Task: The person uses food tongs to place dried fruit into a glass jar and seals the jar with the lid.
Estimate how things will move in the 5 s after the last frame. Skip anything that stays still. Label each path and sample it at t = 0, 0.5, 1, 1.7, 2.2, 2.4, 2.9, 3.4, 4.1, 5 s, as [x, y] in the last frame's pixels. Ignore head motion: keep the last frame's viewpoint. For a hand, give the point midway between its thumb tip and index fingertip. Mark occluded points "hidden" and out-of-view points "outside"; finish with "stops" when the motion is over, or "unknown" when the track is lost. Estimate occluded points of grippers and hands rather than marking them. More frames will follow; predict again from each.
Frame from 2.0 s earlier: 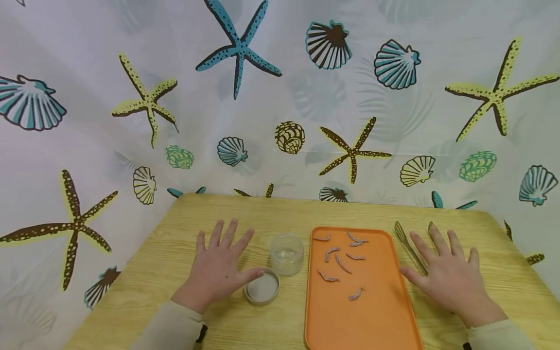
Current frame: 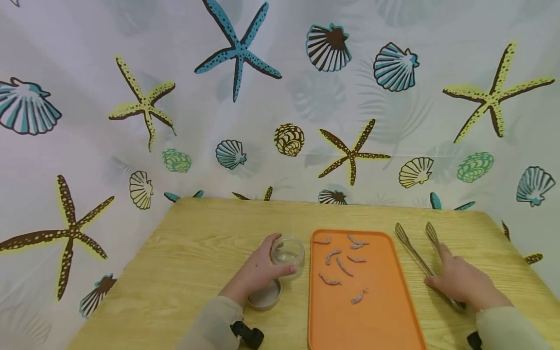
metal food tongs: [427, 258] [431, 253] [417, 231] [385, 244] [385, 252] [385, 252] [382, 250] [366, 249] [331, 246] [327, 246]
dried fruit strip: [356, 247] [356, 247] [356, 247] [356, 247] [356, 247] [357, 245] [354, 241] [339, 240] [300, 241] hidden
right hand: [402, 251] [408, 254] [395, 234] [373, 246] [371, 254] [371, 254] [369, 251] [357, 250] [327, 246] [320, 247]

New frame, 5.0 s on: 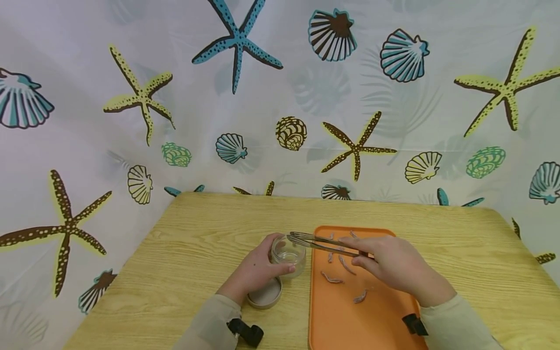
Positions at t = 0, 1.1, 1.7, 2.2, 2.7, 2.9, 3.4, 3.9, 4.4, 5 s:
metal food tongs: [329, 245] [352, 242] [376, 239] [387, 243] [388, 246] [389, 245] [390, 246] [387, 245] [371, 242] [349, 245]
dried fruit strip: [354, 236] [354, 236] [354, 236] [354, 236] [354, 236] [357, 237] [358, 235] [355, 233] [333, 229] [310, 232]
right hand: [322, 245] [344, 242] [362, 240] [371, 244] [373, 246] [373, 247] [374, 247] [372, 246] [359, 243] [343, 246]

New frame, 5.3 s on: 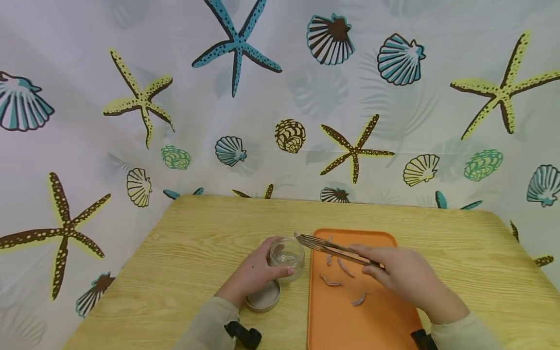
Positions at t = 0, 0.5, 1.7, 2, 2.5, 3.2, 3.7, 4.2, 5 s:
metal food tongs: [338, 252] [328, 257] [343, 252] [348, 251] [362, 248] [373, 254] [372, 255] [371, 251] [365, 246]
dried fruit strip: [298, 236] [290, 244] hidden hidden hidden hidden hidden hidden hidden
dried fruit strip: [329, 259] [329, 259] [329, 259] [329, 259] [329, 259] [329, 259] [330, 250] [328, 243] [321, 236]
right hand: [334, 251] [324, 256] [335, 252] [340, 250] [349, 247] [360, 252] [358, 254] [359, 250] [353, 246]

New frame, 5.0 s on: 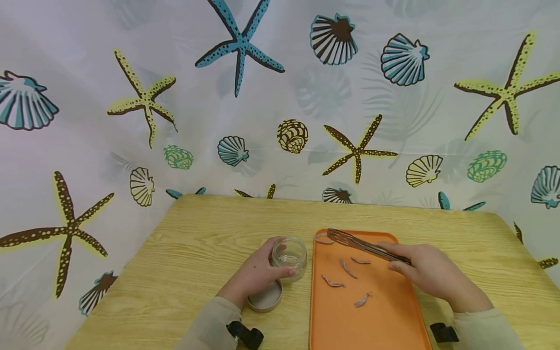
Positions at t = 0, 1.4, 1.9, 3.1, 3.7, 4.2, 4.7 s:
metal food tongs: [367, 247] [342, 249] [339, 251] [348, 249] [354, 246] stops
dried fruit strip: [324, 236] [297, 238] [294, 241] hidden hidden hidden hidden
right hand: [355, 247] [335, 250] [332, 251] [339, 250] [344, 246] stops

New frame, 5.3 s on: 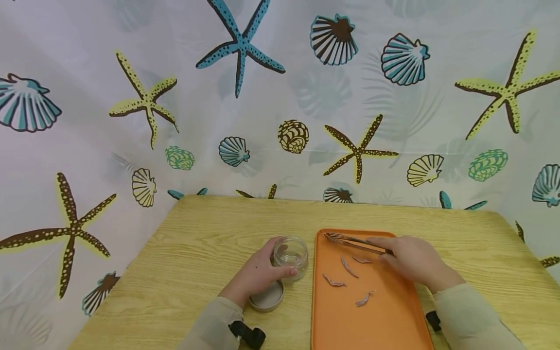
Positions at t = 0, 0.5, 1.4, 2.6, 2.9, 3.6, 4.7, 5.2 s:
metal food tongs: [360, 244] [361, 243] [355, 245] [338, 250] [334, 253] [333, 255] [360, 258] [373, 260]
dried fruit strip: [329, 236] [327, 231] [316, 231] [296, 239] [292, 243] [291, 250] hidden hidden
right hand: [348, 242] [350, 242] [347, 245] [333, 249] [331, 251] [328, 252] [349, 255] [362, 258]

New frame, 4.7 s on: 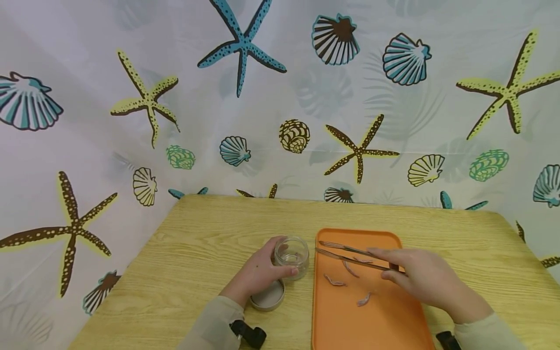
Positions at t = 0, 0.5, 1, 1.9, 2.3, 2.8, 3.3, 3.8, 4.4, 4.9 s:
metal food tongs: [361, 258] [374, 260] [386, 262] [390, 263] [388, 260] [380, 257] [367, 252] [351, 249] [338, 246] [324, 241]
dried fruit strip: [363, 261] [363, 261] [363, 261] [365, 257] [361, 254] [351, 249] [338, 246] [323, 242] [308, 240] [296, 238]
right hand: [350, 255] [362, 258] [372, 260] [376, 261] [375, 258] [368, 256] [355, 252] [344, 249] [331, 245] [320, 240]

